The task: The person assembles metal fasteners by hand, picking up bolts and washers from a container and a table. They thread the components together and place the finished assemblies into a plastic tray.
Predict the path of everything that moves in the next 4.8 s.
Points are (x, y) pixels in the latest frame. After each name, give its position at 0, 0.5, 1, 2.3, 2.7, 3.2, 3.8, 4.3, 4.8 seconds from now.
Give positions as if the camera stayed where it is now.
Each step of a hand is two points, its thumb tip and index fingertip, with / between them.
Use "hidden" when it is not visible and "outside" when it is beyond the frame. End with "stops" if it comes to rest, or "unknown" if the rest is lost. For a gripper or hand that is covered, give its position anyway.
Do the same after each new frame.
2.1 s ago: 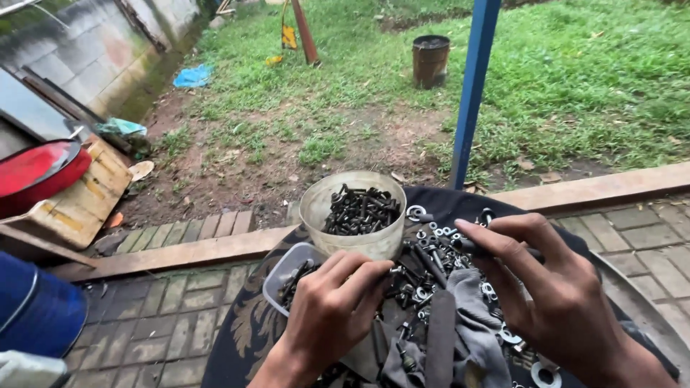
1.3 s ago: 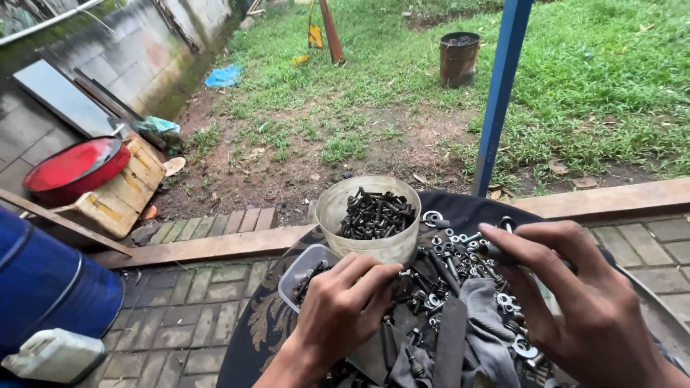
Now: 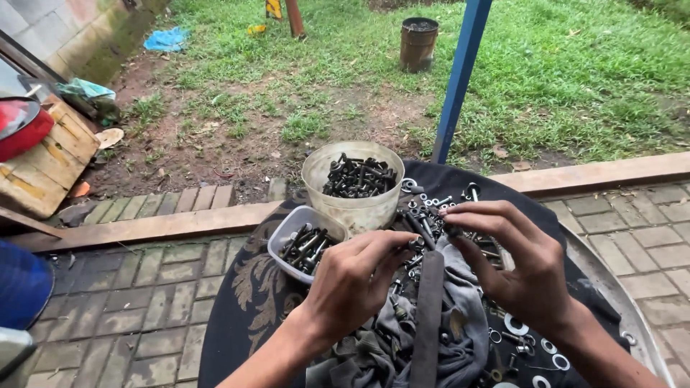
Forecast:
small metal bolt: (406, 239) (409, 247) (412, 255) hidden hidden (412, 264) stops
short grey abrasive stick: (461, 227) (443, 231) (439, 237) (438, 247) (434, 247) (442, 243) (454, 224) (450, 227) (444, 237)
left hand: (407, 256)/(413, 238) (397, 255)/(409, 244) (398, 255)/(409, 251) (400, 259)/(415, 257) (391, 259)/(410, 250) (405, 267)/(417, 258) (411, 267)/(410, 264) (405, 261)/(401, 265) (403, 260)/(402, 270)
right hand: (451, 240)/(448, 222) (457, 252)/(424, 245) (459, 257)/(421, 250) (451, 279)/(415, 266) (445, 278)/(416, 263) (449, 287)/(419, 265) (470, 255)/(435, 243) (454, 275)/(424, 251) (452, 274)/(419, 258)

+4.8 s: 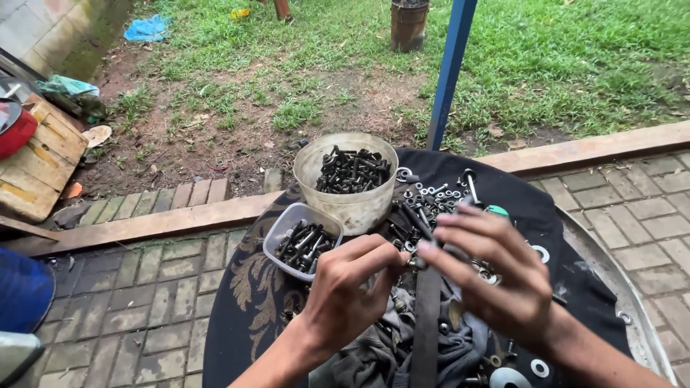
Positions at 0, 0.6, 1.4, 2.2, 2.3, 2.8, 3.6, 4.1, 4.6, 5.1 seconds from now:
small metal bolt: (411, 261) (412, 264) (420, 261) (396, 233) (406, 243) (394, 234) (412, 254) (418, 256) (404, 240) (393, 227)
short grey abrasive stick: (442, 234) (437, 244) (459, 213) (457, 225) (451, 230) (445, 236) (434, 241) (436, 240) (449, 233) (461, 227)
left hand: (402, 256)/(402, 267) (404, 260)/(406, 265) (402, 266)/(414, 258) (392, 243)/(392, 232) (400, 248)/(400, 238) (392, 236)/(386, 235) (407, 247)/(409, 246) (405, 253)/(413, 255) (349, 233)/(368, 221) (390, 229)/(395, 225)
right hand: (451, 272)/(417, 256) (444, 300)/(417, 261) (476, 268)/(435, 238) (480, 237)/(446, 224) (468, 238)/(439, 228) (460, 243)/(427, 232) (443, 252)/(412, 242) (460, 272)/(416, 250) (462, 230)/(430, 215) (471, 235)/(450, 221)

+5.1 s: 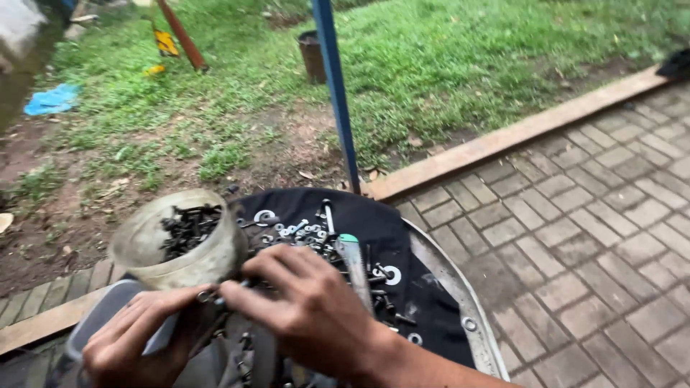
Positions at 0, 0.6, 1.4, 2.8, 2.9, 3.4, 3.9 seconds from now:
small metal bolt: (205, 295) hidden hidden (212, 341) (212, 339) (203, 340) hidden
short grey abrasive stick: (236, 290) (212, 324) (208, 318) (236, 282) (239, 279) (209, 323) (203, 328)
left hand: (203, 298)/(206, 293) (205, 329)/(220, 312) (207, 341)/(214, 325) (219, 338)/(198, 343) (218, 335)/(197, 340) (197, 337)/(196, 341) (204, 338)/(196, 354)
right hand: (247, 296)/(221, 287) (237, 333)/(201, 325) (224, 348)/(195, 338) (256, 297)/(216, 303) (256, 290)/(220, 297) (225, 362)/(198, 344) (214, 360)/(193, 344)

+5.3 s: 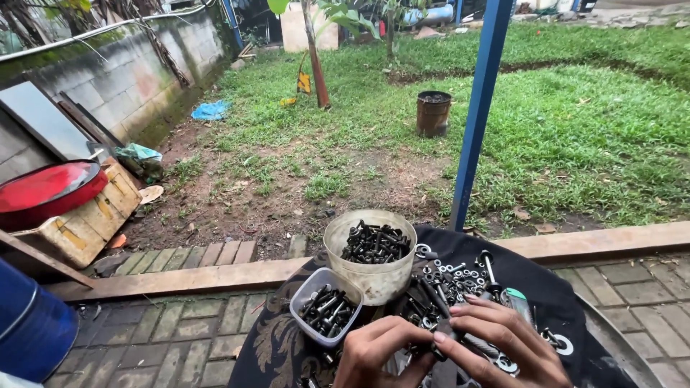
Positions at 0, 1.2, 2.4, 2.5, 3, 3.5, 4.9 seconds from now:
small metal bolt: hidden (430, 325) (435, 336) (436, 339) (434, 338) (432, 336) (435, 344)
short grey abrasive stick: (457, 330) (453, 319) (457, 316) (450, 327) (453, 316) (447, 326) (459, 318)
left hand: (436, 346)/(434, 338) (432, 334)/(426, 321) (439, 344)/(436, 338) (438, 343)/(435, 335) (436, 341)/(430, 339) (435, 341)/(429, 337) (439, 348)/(430, 348)
right hand: (459, 361)/(431, 338) (458, 332)/(448, 318) (472, 359)/(434, 339) (472, 366)/(429, 348) (465, 364)/(432, 342) (465, 368)/(425, 349) (473, 364)/(440, 343)

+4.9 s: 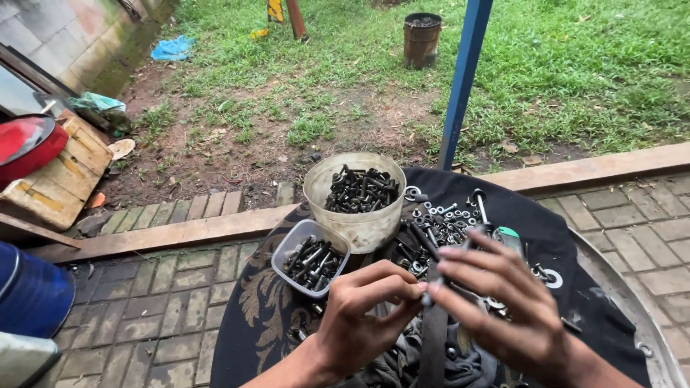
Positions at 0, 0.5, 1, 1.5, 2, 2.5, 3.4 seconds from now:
short grey abrasive stick: (451, 266) (445, 282) (446, 282) (447, 280) (446, 281) (453, 272) (445, 288)
right hand: (465, 314)/(430, 292) (440, 312)/(423, 300) (451, 325)/(423, 307) (448, 321)/(423, 307) (452, 320)/(424, 306) (451, 317)/(428, 303) (436, 321)/(426, 307)

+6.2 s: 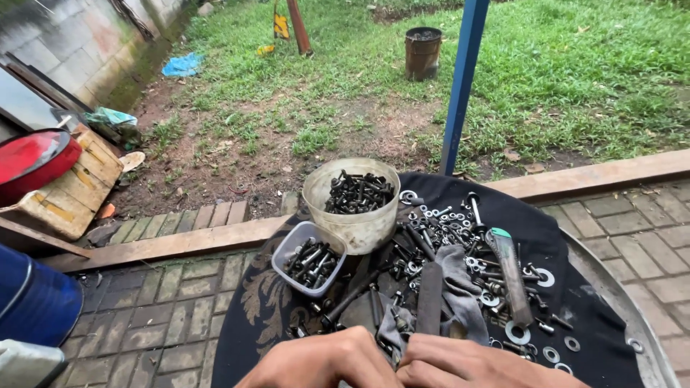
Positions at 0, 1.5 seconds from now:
left hand: outside (420, 313)/(423, 298)
right hand: (417, 387)/outside (442, 278)/(420, 251)

